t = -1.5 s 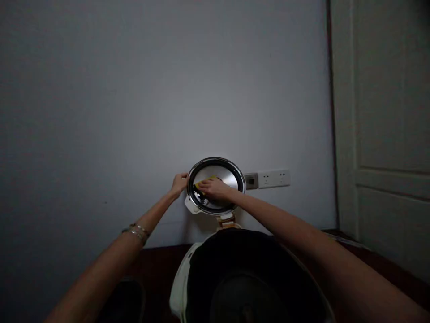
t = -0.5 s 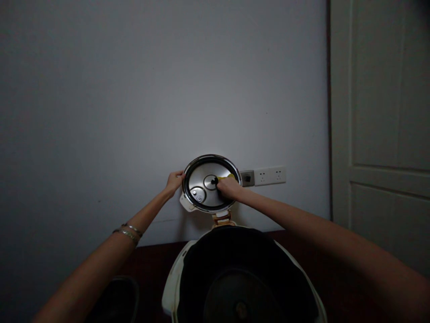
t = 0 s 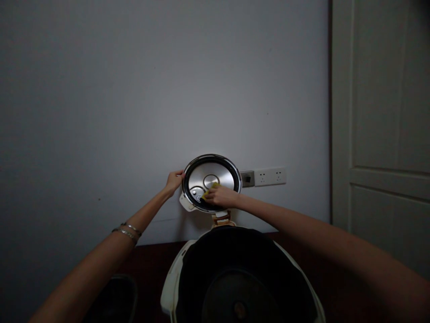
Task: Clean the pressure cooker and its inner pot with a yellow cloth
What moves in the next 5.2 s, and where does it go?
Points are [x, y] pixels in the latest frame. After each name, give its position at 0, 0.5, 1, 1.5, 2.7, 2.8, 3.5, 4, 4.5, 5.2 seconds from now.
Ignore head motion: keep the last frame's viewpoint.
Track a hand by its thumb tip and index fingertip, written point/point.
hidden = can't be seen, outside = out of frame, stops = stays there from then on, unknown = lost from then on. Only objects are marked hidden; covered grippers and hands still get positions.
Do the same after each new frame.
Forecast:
yellow cloth with black trim: [217, 177] [212, 174] [198, 186] [210, 194] [198, 195] [198, 195] [213, 201] [217, 199] [210, 167] [221, 193]

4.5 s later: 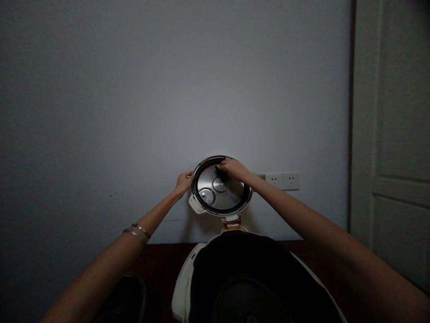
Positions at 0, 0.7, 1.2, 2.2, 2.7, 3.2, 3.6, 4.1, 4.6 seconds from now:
yellow cloth with black trim: [220, 169] [231, 196] [220, 167] [215, 171] [227, 200] [220, 176] [209, 178] [229, 185] [227, 194]
right hand: [224, 172]/[220, 172] [237, 201]/[232, 200] [223, 169]/[219, 168] [217, 175]/[211, 173] [234, 204]/[227, 204] [223, 178]/[219, 177] [210, 178]/[203, 176] [235, 188]/[229, 185] [230, 197]/[222, 198]

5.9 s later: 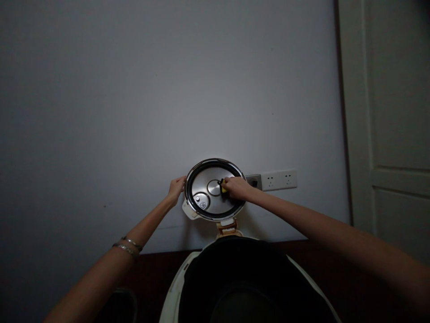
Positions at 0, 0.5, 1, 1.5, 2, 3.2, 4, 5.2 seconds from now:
yellow cloth with black trim: [224, 188] [214, 204] [204, 176] [200, 188] [221, 193] [218, 182] [202, 187] [208, 197]
right hand: [229, 191]/[224, 188] [219, 204]/[211, 205] [206, 178]/[203, 176] [203, 189]/[198, 189] [225, 197]/[220, 194] [221, 189]/[212, 185] [207, 190]/[199, 189] [211, 202]/[205, 202]

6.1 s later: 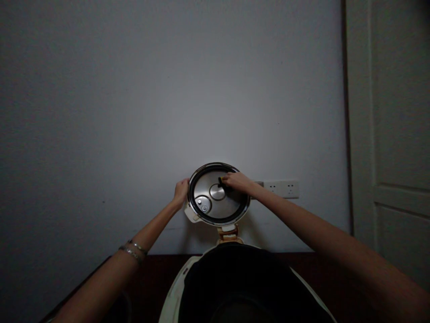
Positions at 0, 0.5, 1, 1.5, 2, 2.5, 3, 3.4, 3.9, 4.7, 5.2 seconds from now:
yellow cloth with black trim: [224, 183] [202, 196] [227, 207] [246, 223] [183, 203] [195, 216] [166, 197] [181, 205] [192, 217] [186, 211] [189, 227]
left hand: [189, 180]/[193, 184] [188, 181]/[192, 182] [187, 169]/[189, 166] [245, 213]/[244, 211] [183, 209]/[183, 197] [197, 229]/[202, 215] [164, 192]/[159, 192] [183, 206]/[179, 196] [183, 226]/[194, 211] [180, 216]/[187, 200] [179, 235]/[190, 214]
right hand: [228, 184]/[226, 185] [207, 199]/[204, 200] [229, 207]/[223, 197] [261, 221]/[259, 200] [304, 221]/[298, 211] [312, 219]/[308, 210] [316, 219]/[312, 210] [311, 220]/[306, 211] [309, 221]/[304, 212] [311, 223]/[306, 213] [312, 222]/[308, 213]

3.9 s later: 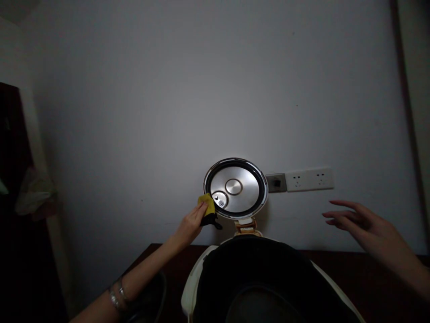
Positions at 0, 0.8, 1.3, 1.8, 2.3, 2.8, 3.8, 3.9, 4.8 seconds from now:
yellow cloth with black trim: [208, 210] [202, 205] [204, 219] [198, 177] [220, 158] [253, 163] [226, 214] [224, 212] [263, 206]
left hand: [201, 218]/[208, 204] [197, 209]/[202, 196] [197, 226]/[205, 207] [202, 177]/[201, 177] [220, 160]/[223, 155] [248, 170]/[261, 163] [213, 217]/[233, 213] [212, 215]/[230, 212] [261, 207]/[266, 196]
right hand: [333, 214]/[331, 204] [336, 215]/[333, 205] [338, 215]/[335, 205] [348, 213]/[344, 203] [349, 211]/[345, 201] [353, 211]/[348, 201] [353, 213]/[347, 202] [351, 213]/[346, 202] [279, 223]/[270, 191]

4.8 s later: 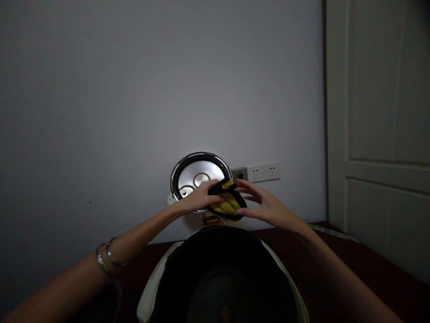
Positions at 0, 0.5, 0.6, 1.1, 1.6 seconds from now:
yellow cloth with black trim: [226, 199] [228, 182] [231, 179] [223, 198] [238, 208]
left hand: [225, 200]/[230, 189] [226, 180]/[228, 178] [222, 173]/[225, 171] [212, 187]/[209, 171] [177, 231]/[180, 227]
right hand: [238, 214]/[233, 184] [225, 201]/[226, 173] [228, 190]/[228, 176] [211, 211]/[215, 186] [230, 217]/[222, 200]

